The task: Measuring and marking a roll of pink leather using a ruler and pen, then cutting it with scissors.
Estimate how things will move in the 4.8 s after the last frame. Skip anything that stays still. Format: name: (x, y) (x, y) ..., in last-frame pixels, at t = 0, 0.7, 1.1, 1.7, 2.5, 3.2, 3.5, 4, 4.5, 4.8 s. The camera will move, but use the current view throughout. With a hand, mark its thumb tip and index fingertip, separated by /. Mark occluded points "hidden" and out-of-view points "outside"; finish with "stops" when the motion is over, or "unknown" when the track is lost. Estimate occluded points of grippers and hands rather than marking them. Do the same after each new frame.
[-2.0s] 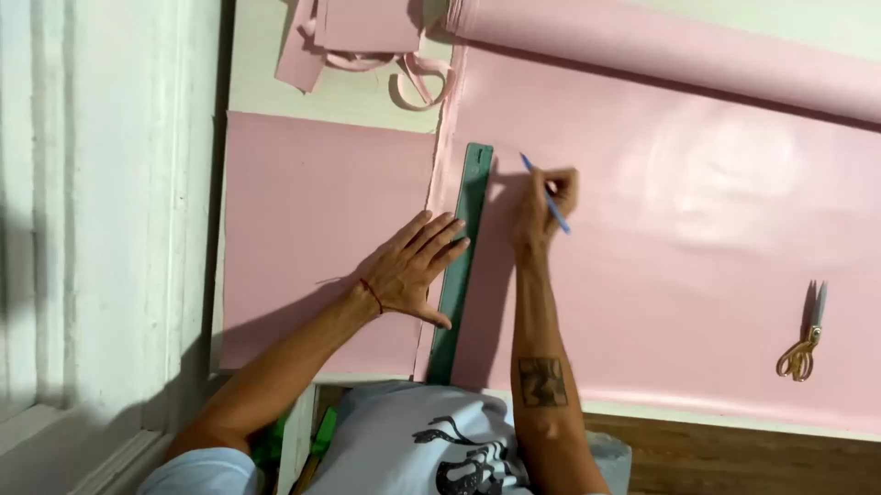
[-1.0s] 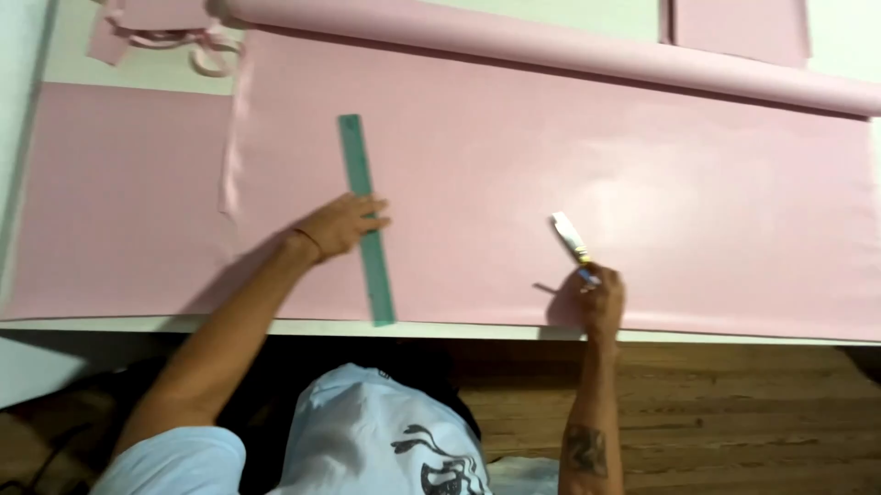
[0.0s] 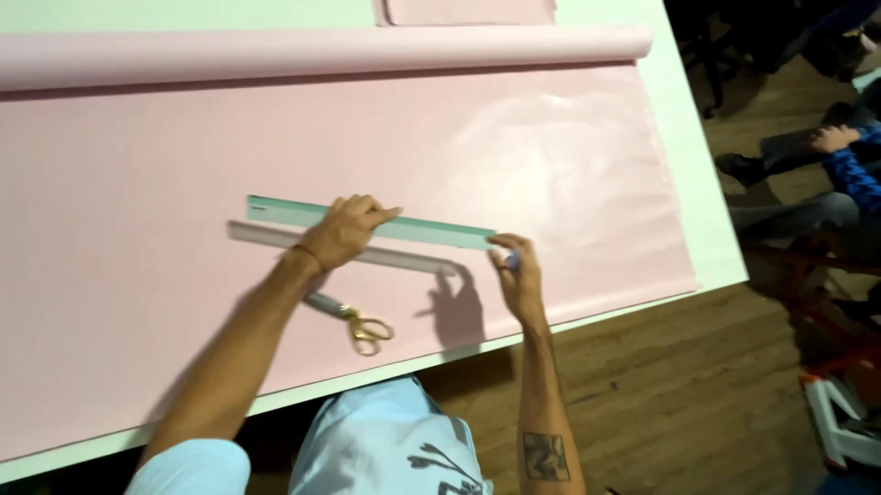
green plastic ruler: (372, 224) (568, 178) (569, 177) (568, 171) (569, 163) (571, 167) stops
blue ballpoint pen: (513, 263) (660, 173) (649, 182) (650, 178) (648, 178) (646, 148) (527, 155) (514, 156) (651, 145) (717, 140)
left hand: (367, 218)/(399, 211) (534, 212)/(518, 179) (538, 215)/(517, 183) (541, 213)/(520, 178) (538, 211)/(516, 178) (540, 214)/(518, 180) (539, 218)/(510, 197) (539, 217)/(507, 206) (540, 214)/(520, 180) (544, 215)/(522, 180)
right hand: (492, 249)/(497, 227) (640, 177)/(651, 174) (629, 184)/(650, 170) (633, 176)/(651, 165) (642, 170)/(646, 154) (631, 141)/(613, 152) (514, 161)/(512, 158) (502, 161)/(504, 157) (634, 151)/(635, 146) (689, 138)/(686, 137)

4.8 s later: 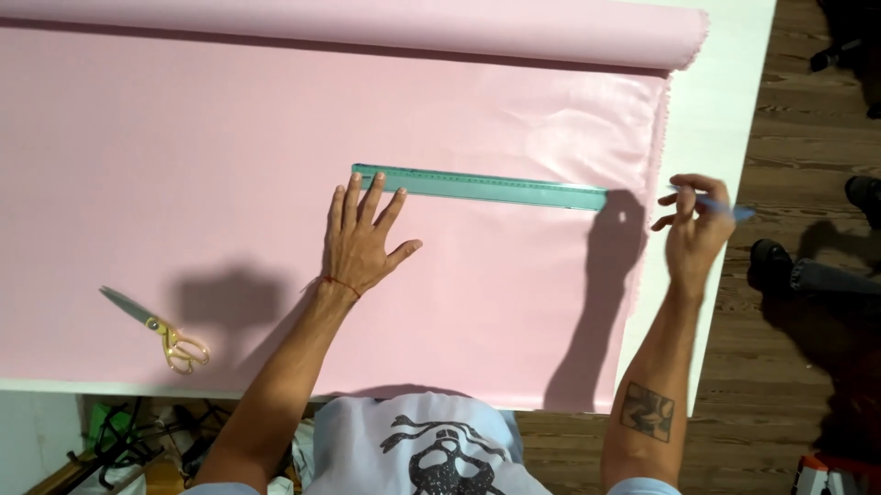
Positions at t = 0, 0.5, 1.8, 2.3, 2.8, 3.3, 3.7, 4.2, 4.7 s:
green plastic ruler: (483, 188) (540, 192) (546, 190) (546, 190) (545, 190) (545, 196) (434, 198) (332, 164) (313, 150)
blue ballpoint pen: (713, 202) (656, 241) (656, 258) (583, 164) (640, 173) (801, 210) (548, 225) (442, 197) (411, 194)
left hand: (421, 242)/(403, 190) (484, 249)/(466, 194) (497, 255)/(488, 194) (494, 256)/(487, 195) (497, 255)/(490, 195) (499, 258)/(489, 201) (391, 253)/(379, 203) (278, 221)/(266, 167) (263, 214)/(249, 151)
right hand: (675, 185)/(672, 182) (629, 219)/(647, 201) (654, 222)/(662, 202) (562, 167)/(568, 161) (618, 177)/(620, 172) (770, 206)/(752, 213) (552, 231)/(546, 225) (447, 205)/(443, 183) (417, 205)/(421, 180)

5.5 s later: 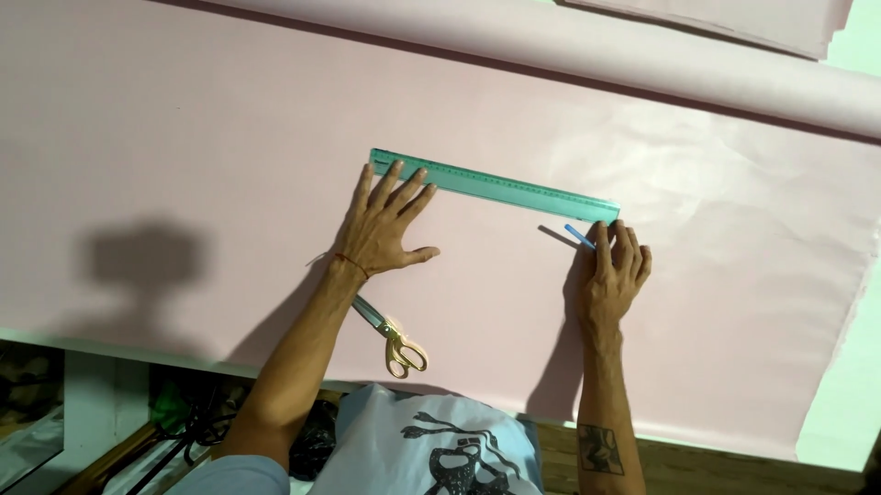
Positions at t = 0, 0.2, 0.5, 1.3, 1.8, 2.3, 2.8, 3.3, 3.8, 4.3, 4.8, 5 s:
green plastic ruler: (493, 187) (491, 187) (489, 185) (492, 187) (483, 186) (486, 195) (475, 185) (483, 188) (444, 195) (440, 159) (437, 150) (434, 147)
blue ballpoint pen: (585, 239) (586, 240) (585, 239) (586, 240) (573, 206) (416, 154) (488, 169) (781, 275) (571, 256) (542, 214) (535, 215) (531, 214)
left hand: (437, 256)/(432, 187) (439, 257)/(433, 188) (438, 255)/(430, 187) (436, 257)/(428, 187) (428, 253)/(422, 185) (430, 262)/(408, 211) (424, 255)/(417, 188) (431, 250)/(424, 185) (395, 255)/(383, 196) (387, 216)/(379, 156) (382, 213)/(375, 147) (381, 212)/(373, 145)
right hand: (591, 246)/(603, 223) (591, 244)/(604, 221) (592, 245)/(604, 220) (592, 244)/(606, 220) (547, 192)/(541, 187) (394, 156)/(401, 149) (471, 173)/(472, 164) (750, 245)/(755, 243) (576, 252)/(572, 232) (554, 214)/(549, 191) (552, 209)/(551, 183) (547, 206)/(549, 182)

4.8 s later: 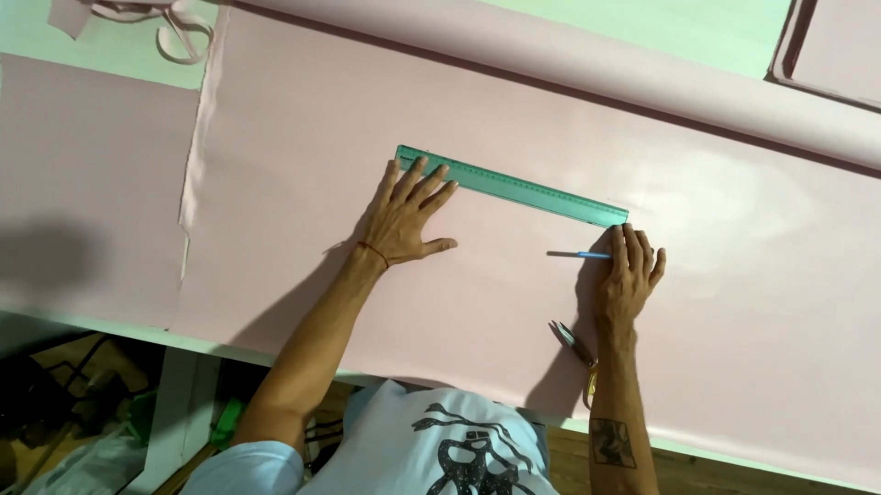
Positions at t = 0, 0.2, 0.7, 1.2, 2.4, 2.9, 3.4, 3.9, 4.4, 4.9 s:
green plastic ruler: (511, 188) (508, 186) (508, 186) (508, 185) (502, 190) (494, 195) (394, 199) (391, 180) stops
blue ballpoint pen: (600, 256) (597, 255) (602, 256) (608, 253) (533, 173) (714, 239) (501, 255) (493, 244) stops
left hand: (455, 246)/(453, 182) (454, 246)/(451, 180) (455, 246)/(452, 181) (455, 245)/(450, 179) (447, 251)/(446, 186) (439, 251)/(438, 188) (343, 253)/(331, 196) (340, 239)/(324, 176) stops
right hand: (619, 251)/(618, 226) (614, 249)/(616, 225) (616, 250)/(621, 225) (616, 248)/(625, 226) (515, 175)/(518, 171) (691, 226)/(682, 225) (508, 257)/(504, 234) (506, 239)/(502, 214) stops

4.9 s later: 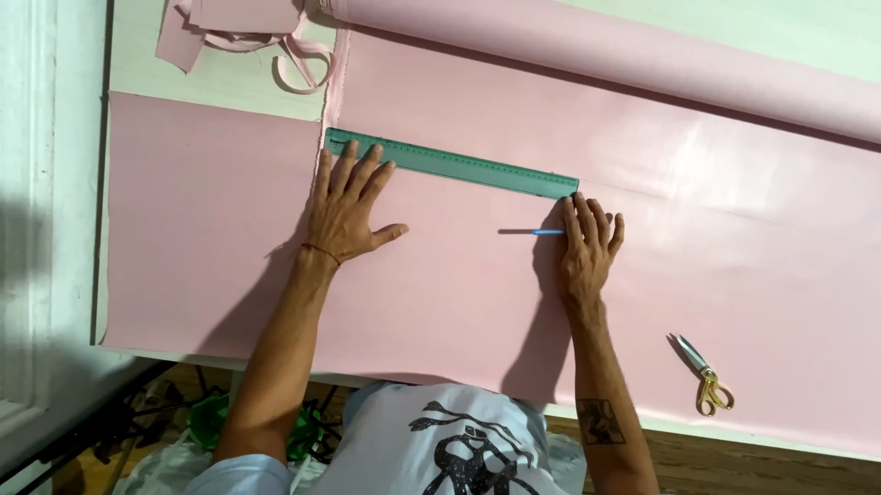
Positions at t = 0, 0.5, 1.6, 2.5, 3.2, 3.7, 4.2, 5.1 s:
green plastic ruler: (452, 164) (451, 165) (454, 173) (432, 179) (417, 223) stops
blue ballpoint pen: (556, 232) (567, 228) (366, 136) (689, 224) (555, 261) (586, 371) (692, 432) (703, 437)
left hand: (408, 231)/(389, 163) (406, 231)/(385, 163) (404, 243)/(379, 185) (389, 233)/(371, 176) outside unknown
right hand: (570, 223)/(570, 198) (571, 219)/(573, 196) (355, 137)/(363, 131) (663, 208)/(674, 207) (560, 253)/(544, 245) (590, 359)/(575, 343) (691, 416)/(672, 400) (686, 425)/(685, 421)

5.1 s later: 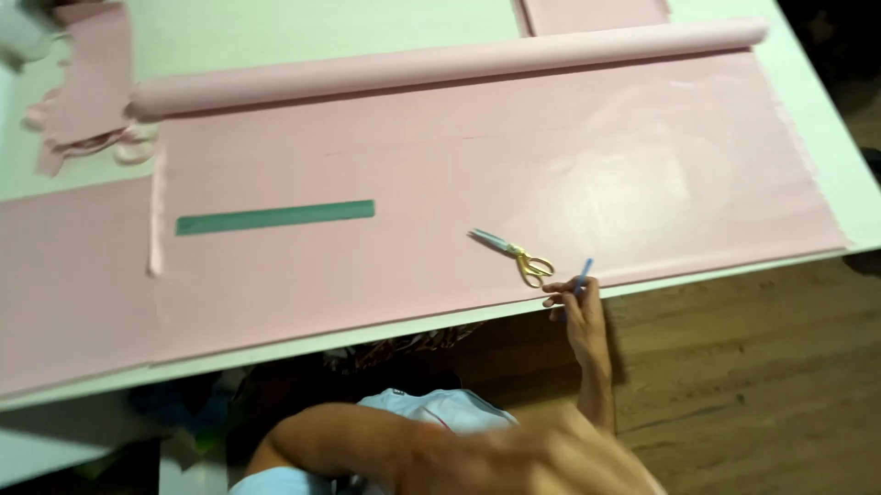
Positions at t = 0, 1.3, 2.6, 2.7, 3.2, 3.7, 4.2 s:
green plastic ruler: (277, 217) (359, 265) (503, 245) (477, 269) stops
blue ballpoint pen: (580, 285) (534, 253) (558, 282) (576, 282) (525, 213) (540, 151) (540, 151)
gold-handled scissors: (516, 254) (520, 225) (278, 182) (278, 182) (286, 187) (631, 187) (873, 228)
left hand: outside/(647, 452) (338, 302)/(339, 269) (458, 254)/(452, 234) (396, 216)/(379, 199) (292, 208)/(241, 199) (587, 226)/(587, 224) (854, 268)/(803, 262)
right hand: (573, 290)/(570, 288) (514, 249)/(523, 257) (545, 285)/(544, 266) (572, 297)/(570, 271) (538, 213)/(536, 200) (607, 248)/(602, 225) (784, 288)/(790, 260)

